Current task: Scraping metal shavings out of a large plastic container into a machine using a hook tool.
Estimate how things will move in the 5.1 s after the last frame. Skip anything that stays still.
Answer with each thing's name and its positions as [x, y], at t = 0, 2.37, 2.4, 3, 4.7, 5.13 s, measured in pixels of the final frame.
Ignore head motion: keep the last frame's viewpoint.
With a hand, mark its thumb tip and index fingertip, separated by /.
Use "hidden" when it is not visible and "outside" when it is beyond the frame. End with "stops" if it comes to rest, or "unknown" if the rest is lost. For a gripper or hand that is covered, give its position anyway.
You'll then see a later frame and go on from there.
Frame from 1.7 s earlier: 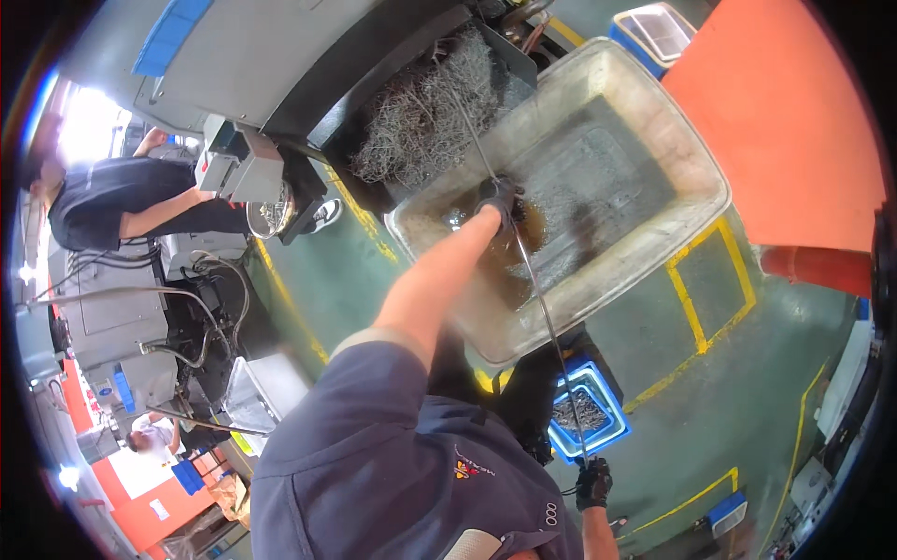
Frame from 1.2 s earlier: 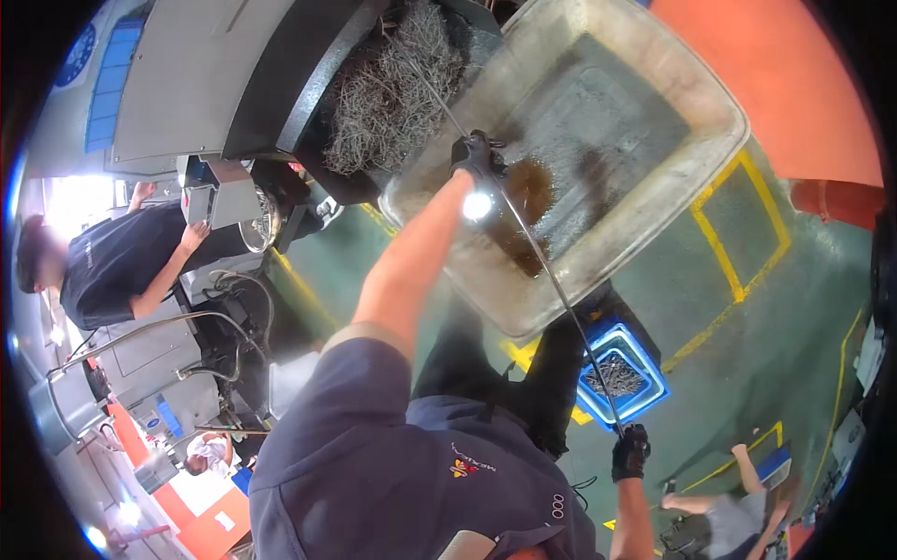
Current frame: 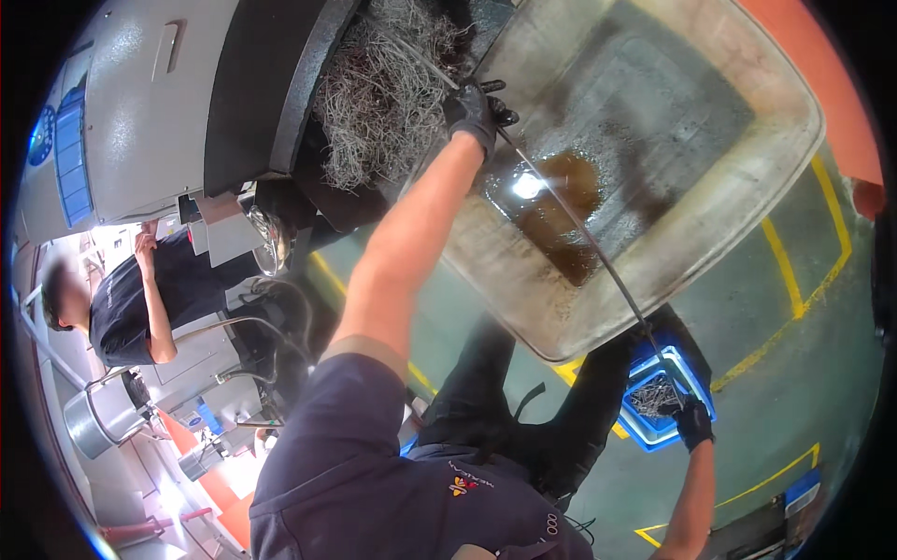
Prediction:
long metal hook rod: [561, 203] [545, 256] [560, 251] [549, 253] [475, 318] [487, 307]
tangled bundle of metal shavings: [385, 91] [379, 102] [392, 93] [383, 110] [376, 112] [368, 109]
left hand: [473, 78]/[500, 84] [474, 110]/[486, 120] [505, 116]/[510, 127] [556, 226]/[565, 241] [398, 206]/[415, 211] [408, 199]/[428, 205]
right hand: [681, 401]/[674, 412] [641, 490]/[629, 494] [644, 497]/[633, 499] [625, 540]/[619, 538] [673, 524]/[670, 534] [684, 530]/[680, 537]

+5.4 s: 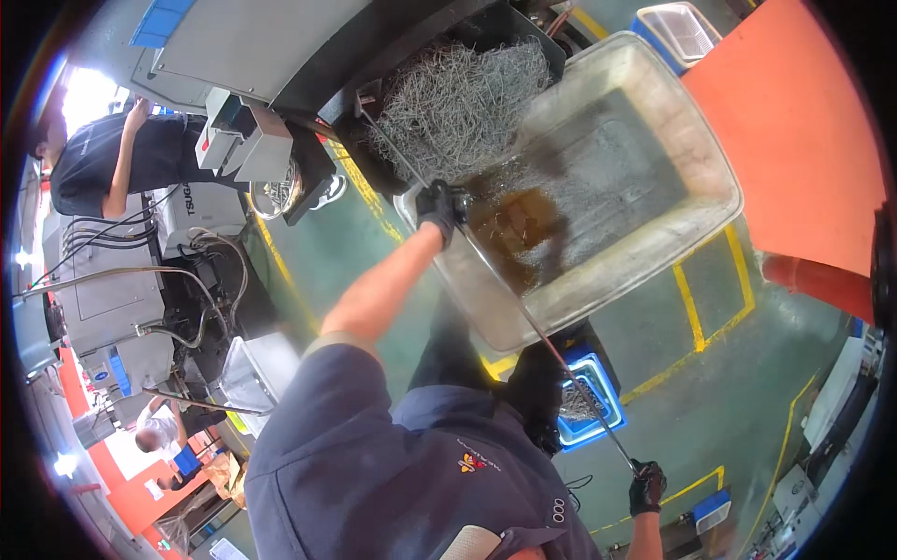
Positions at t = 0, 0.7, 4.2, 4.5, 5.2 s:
long metal hook rod: [493, 269] [464, 258] [510, 261] [532, 285] [507, 280]
left hand: [440, 183]/[452, 189] [399, 165]/[410, 172] [477, 171]/[492, 174] [527, 231]/[541, 239] [491, 219]/[506, 223]
right hand: [647, 463]/[639, 470] [606, 446]/[609, 453] [634, 432]/[631, 432] [659, 470]/[657, 474] [643, 443]/[642, 449]

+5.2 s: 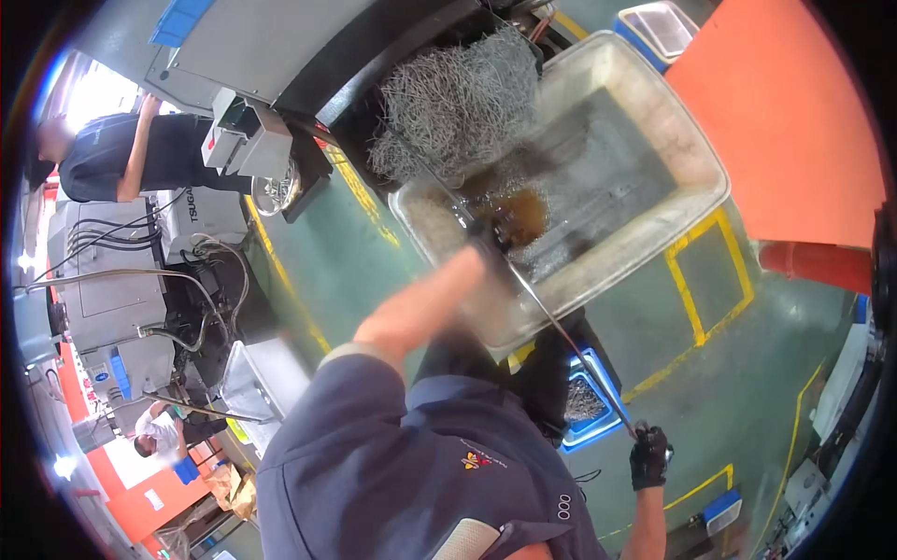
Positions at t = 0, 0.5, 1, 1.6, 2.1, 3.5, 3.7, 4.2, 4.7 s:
long metal hook rod: [512, 269] [512, 272] [505, 281] [542, 285] [549, 281] [583, 247] [578, 260] [634, 230] [612, 210]
tangled bundle of metal shavings: [455, 105] [454, 104] [459, 106] [448, 130] [456, 125] [467, 120] stops
left hand: [497, 211]/[511, 215] [525, 248]/[539, 254] [534, 274]/[548, 280] [569, 269]/[579, 286] [573, 274]/[583, 288] [593, 223]/[605, 241] [589, 242]/[604, 257] [659, 258]/[672, 279] [663, 236]/[673, 248]
right hand: [649, 440]/[648, 446] [642, 455]/[642, 461] [637, 458]/[634, 467] [618, 462]/[609, 466] [608, 470]/[595, 474] [627, 453]/[625, 453] [631, 457]/[629, 451] [646, 461]/[640, 466] [703, 416]/[697, 412]

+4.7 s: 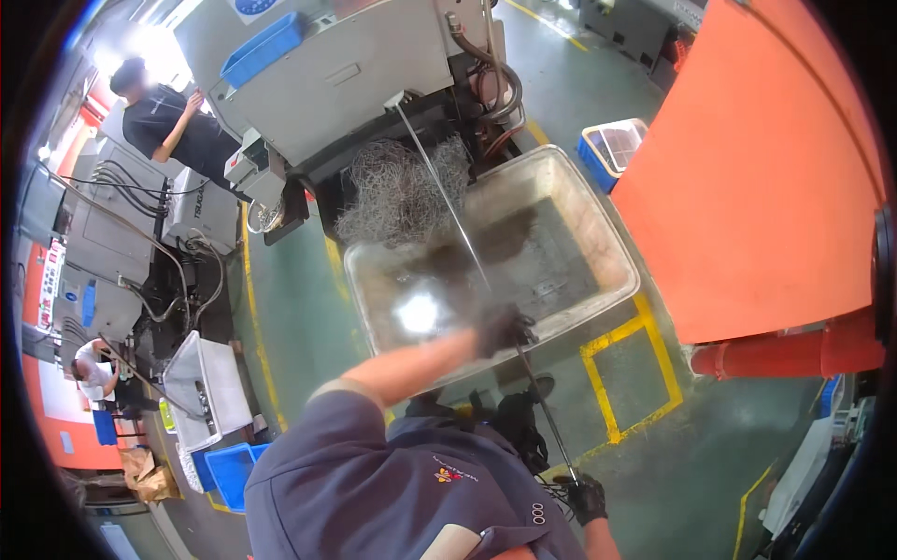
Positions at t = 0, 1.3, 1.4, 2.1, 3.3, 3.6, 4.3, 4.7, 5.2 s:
long metal hook rod: [486, 283] [640, 311] [644, 295] [650, 288] [561, 296] [545, 266] [586, 235] [586, 239] [622, 235]
left hand: [523, 306]/[534, 318] [646, 300]/[656, 302] [655, 294]/[663, 296] [658, 273]/[665, 265] [582, 277]/[596, 271] [574, 253]/[586, 246] [600, 235]/[610, 234] [596, 237]/[604, 235] [638, 234]/[647, 232]
right hand: [570, 486]/[564, 481] [769, 423]/[766, 428] [780, 369]/[781, 381] [760, 232]/[766, 234] [702, 295]/[699, 301] [651, 257]/[650, 257] [718, 222]/[715, 230] [714, 218]/[710, 226] [753, 225]/[750, 230]

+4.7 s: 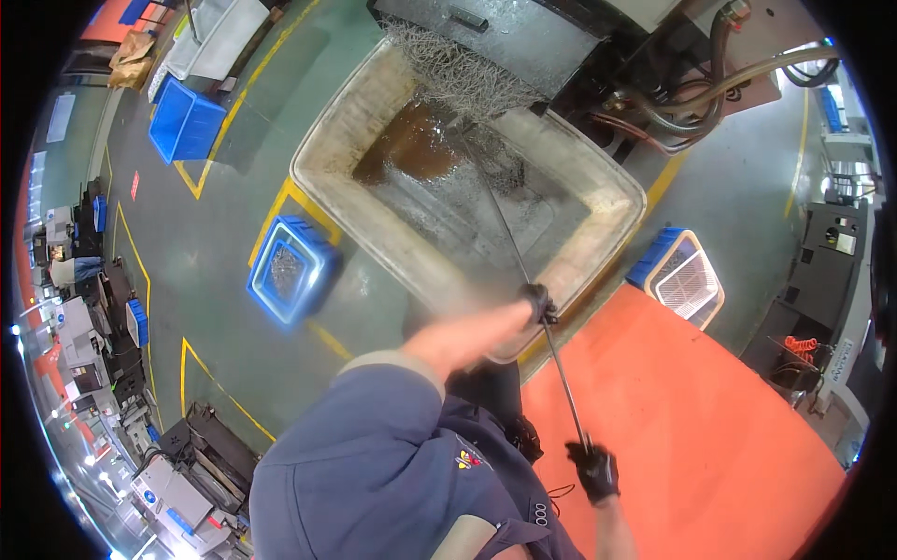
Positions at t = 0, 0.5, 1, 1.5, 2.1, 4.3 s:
long metal hook rod: [527, 280] [545, 327] [483, 323] [456, 252] [478, 310] [306, 317]
left hand: [545, 289]/[551, 297] [562, 344]/[568, 355] [508, 324]/[517, 338] [493, 260]/[498, 273] [518, 363]/[522, 369] [281, 226]/[295, 231]
right hand: [585, 453]/[578, 448] [579, 508]/[575, 502] [533, 494]/[525, 491] [473, 386]/[466, 378] [505, 479]/[499, 473] [448, 517]/[457, 515]

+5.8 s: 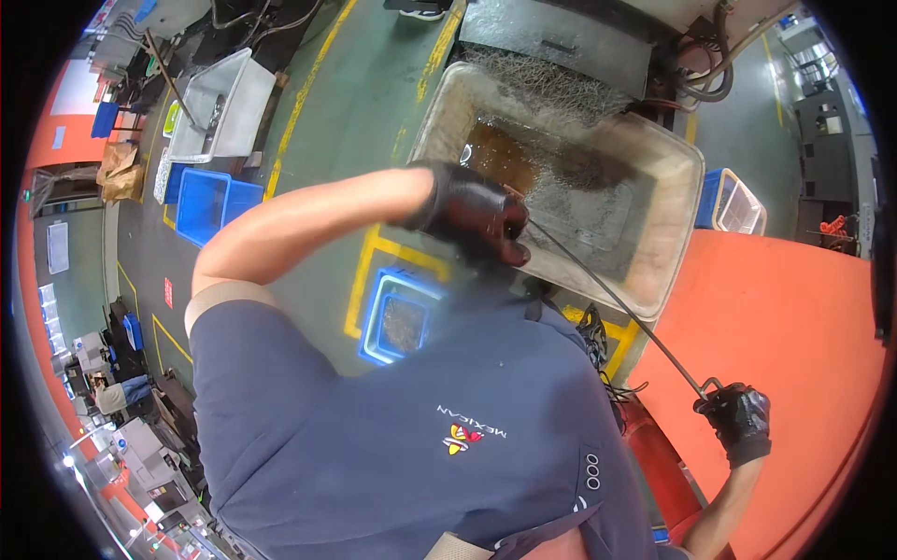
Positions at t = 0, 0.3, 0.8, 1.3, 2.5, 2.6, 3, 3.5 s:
long metal hook rod: [582, 266] [596, 262] [619, 280] [653, 303] [231, 158] [229, 136] [222, 139] [219, 131]
left hand: [524, 258]/[503, 249] [534, 210]/[524, 212] [585, 255]/[583, 274] [614, 249]/[635, 259] [288, 277]/[293, 272] [305, 296]/[312, 290] [329, 345]/[340, 339] [261, 291]/[268, 285]
right hand: [714, 404]/[714, 412] [734, 379]/[735, 393] [726, 405]/[735, 397] [763, 420]/[757, 422] [295, 167]/[300, 167] [287, 144]/[292, 143] [276, 138]/[281, 139] [256, 129]/[261, 132]

